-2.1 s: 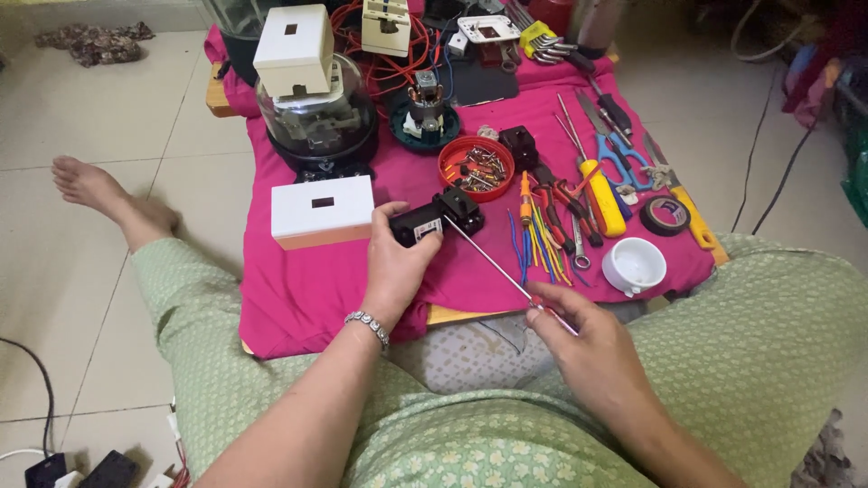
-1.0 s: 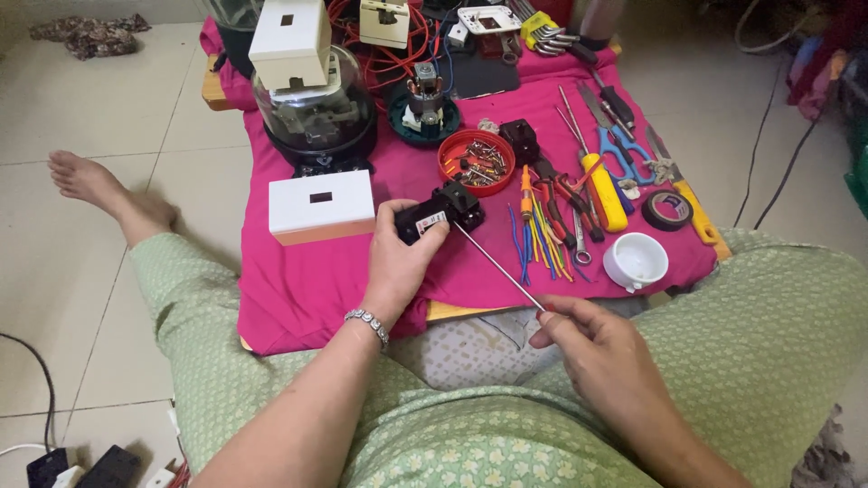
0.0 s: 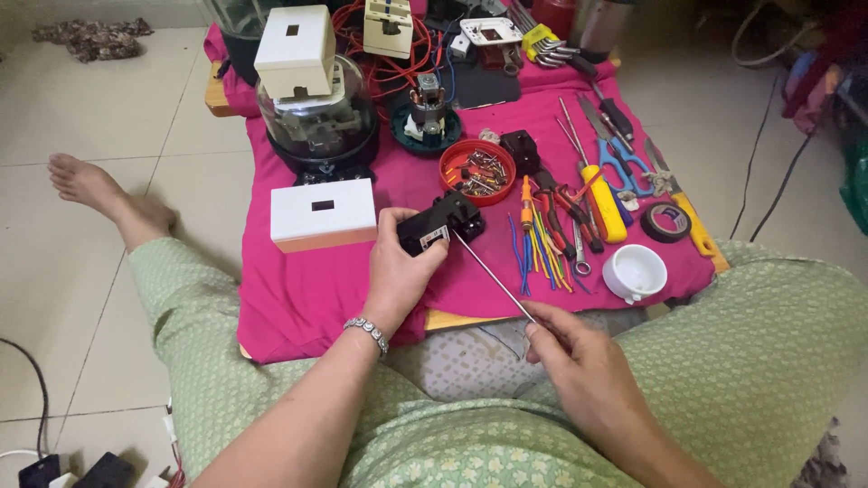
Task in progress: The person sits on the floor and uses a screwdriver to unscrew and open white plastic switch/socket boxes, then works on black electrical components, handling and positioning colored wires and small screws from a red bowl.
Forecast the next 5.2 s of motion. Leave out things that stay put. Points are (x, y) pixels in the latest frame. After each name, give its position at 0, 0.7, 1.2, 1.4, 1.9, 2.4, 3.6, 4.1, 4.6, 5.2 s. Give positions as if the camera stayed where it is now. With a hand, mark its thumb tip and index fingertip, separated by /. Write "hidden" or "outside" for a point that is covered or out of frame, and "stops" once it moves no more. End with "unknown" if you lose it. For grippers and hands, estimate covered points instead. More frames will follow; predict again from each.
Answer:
long red-handled screwdriver: (522, 308) (506, 301) (507, 310) (510, 311) (511, 308) (513, 306) (507, 301) (503, 305) (500, 308) (555, 235)
left hand: (441, 247)/(414, 222) (441, 244)/(415, 219) (444, 245)/(417, 220) (443, 246)/(418, 220) (443, 246)/(417, 218) (442, 245)/(416, 217) (444, 244)/(418, 218) (442, 245)/(417, 218) (441, 245)/(414, 217) (434, 228)/(403, 211)
right hand: (535, 334)/(526, 315) (525, 338)/(528, 303) (547, 324)/(526, 315) (526, 340)/(531, 306) (552, 317)/(531, 308) (535, 335)/(535, 303) (543, 318)/(547, 292) (545, 327)/(535, 303) (532, 342)/(526, 312) (577, 251)/(579, 227)

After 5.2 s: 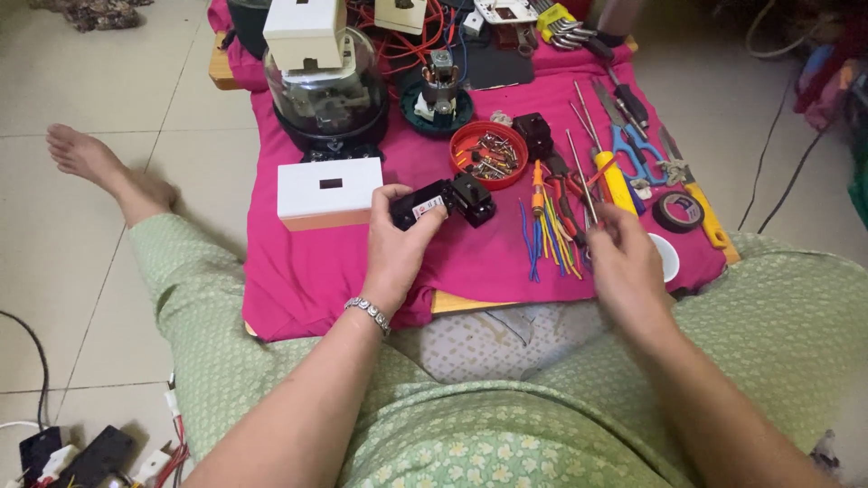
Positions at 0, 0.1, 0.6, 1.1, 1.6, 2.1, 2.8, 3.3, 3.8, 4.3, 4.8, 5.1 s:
long red-handled screwdriver: (591, 211) (582, 200) (565, 185) stops
black circuit breaker with white label: (422, 205) (424, 208) (432, 212) (439, 217) (432, 217) (429, 211) (447, 195) (447, 200) stops
small orange screwdriver: (537, 190) (537, 190) (537, 190) (541, 182) (591, 159) (590, 179) stops
short blue wire: hidden hidden hidden hidden hidden hidden hidden hidden hidden (520, 234) (524, 211) (498, 265)
left hand: (442, 210)/(411, 193) (449, 215)/(418, 194) (455, 214)/(423, 195) (438, 199)/(430, 198) (420, 193)/(428, 195) (446, 219)/(411, 184) (452, 192)/(420, 177) (449, 198)/(435, 183) (446, 197)/(434, 184) (444, 194)/(429, 184) (440, 194)/(422, 185) (434, 188)/(421, 186)
right hand: (588, 238)/(590, 214) (580, 219)/(586, 197) (568, 199)/(574, 179) (540, 200)/(546, 181) (617, 158)/(624, 154) (601, 184)/(605, 169) (557, 236)/(562, 228) (562, 230)/(552, 223) (555, 231)/(552, 236) (522, 237)/(527, 240) (530, 226)/(533, 230) (501, 273)/(499, 267)

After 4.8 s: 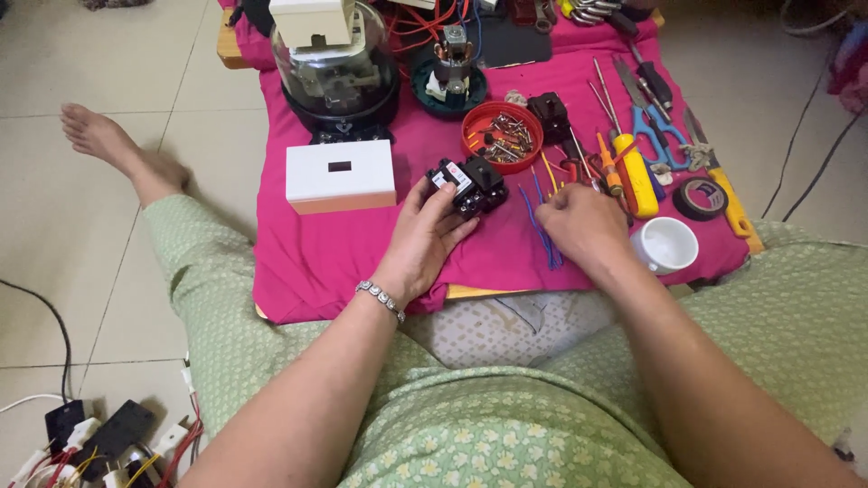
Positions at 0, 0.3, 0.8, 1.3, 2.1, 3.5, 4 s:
short blue wire: (540, 197) (512, 253) (504, 264) (502, 262) (501, 246) (496, 253) (499, 244)
right hand: (546, 213)/(549, 217) (515, 261)/(513, 255) (506, 264)/(506, 260) (509, 265)/(506, 260) (510, 258)/(505, 253) (496, 255)/(491, 246) (502, 251)/(497, 250)

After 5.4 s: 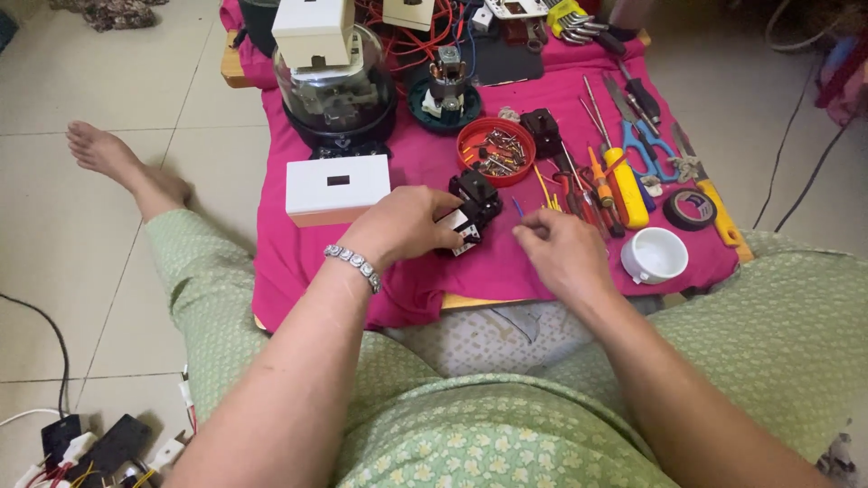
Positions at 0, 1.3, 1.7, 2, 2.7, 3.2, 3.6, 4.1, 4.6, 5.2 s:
black circuit breaker with white label: (458, 229) (466, 226) (464, 224) (462, 223) (457, 220) (462, 214) stops
short blue wire: (532, 226) (360, 199) (387, 170) (451, 148) (426, 138) (467, 137) (461, 137) (462, 131) stops
left hand: (460, 246)/(460, 208) (440, 203)/(440, 207) (475, 189)/(479, 188) (519, 209)/(535, 198) (449, 181)/(459, 171) (464, 174)/(467, 170) (462, 182)/(463, 177) stops
right hand: (519, 236)/(521, 229) (439, 259)/(450, 210) (454, 247)/(466, 222) (488, 238)/(492, 229) (457, 243)/(465, 216) (459, 241)/(461, 213) (458, 241)/(461, 209) (463, 236)/(466, 201) (464, 236)/(467, 215) (579, 210)/(590, 203)

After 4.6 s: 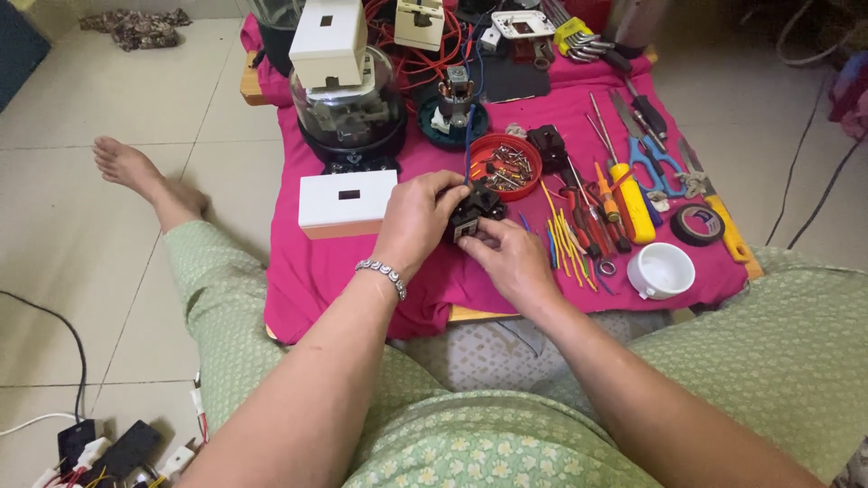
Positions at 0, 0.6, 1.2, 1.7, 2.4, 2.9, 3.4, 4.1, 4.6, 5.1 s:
long red-handled screwdriver: (587, 203) (584, 191) (586, 202) (580, 200) (599, 198) (582, 248) (560, 283) (547, 287) (545, 297) (541, 293)
right hand: (468, 246)/(471, 226) (581, 221)/(592, 214) (589, 217)/(603, 215) (587, 219)/(593, 222) (600, 207)/(604, 201) (587, 282)/(591, 268) (567, 321)/(565, 309) (561, 321)/(554, 311) (564, 339)/(554, 332) (562, 336)/(548, 322)

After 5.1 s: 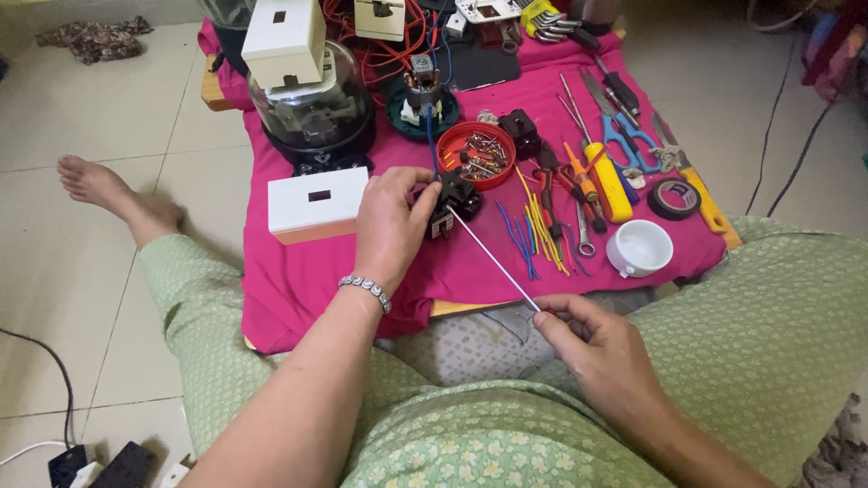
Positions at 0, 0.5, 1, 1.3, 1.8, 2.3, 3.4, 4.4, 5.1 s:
right hand: (542, 325)/(529, 312) (537, 322)/(527, 310) (536, 315)/(527, 304) (552, 294)/(528, 300) (550, 295)/(536, 304) (548, 300)/(537, 321) (537, 311)/(539, 292) (539, 306)/(528, 293) (542, 304)/(518, 293)

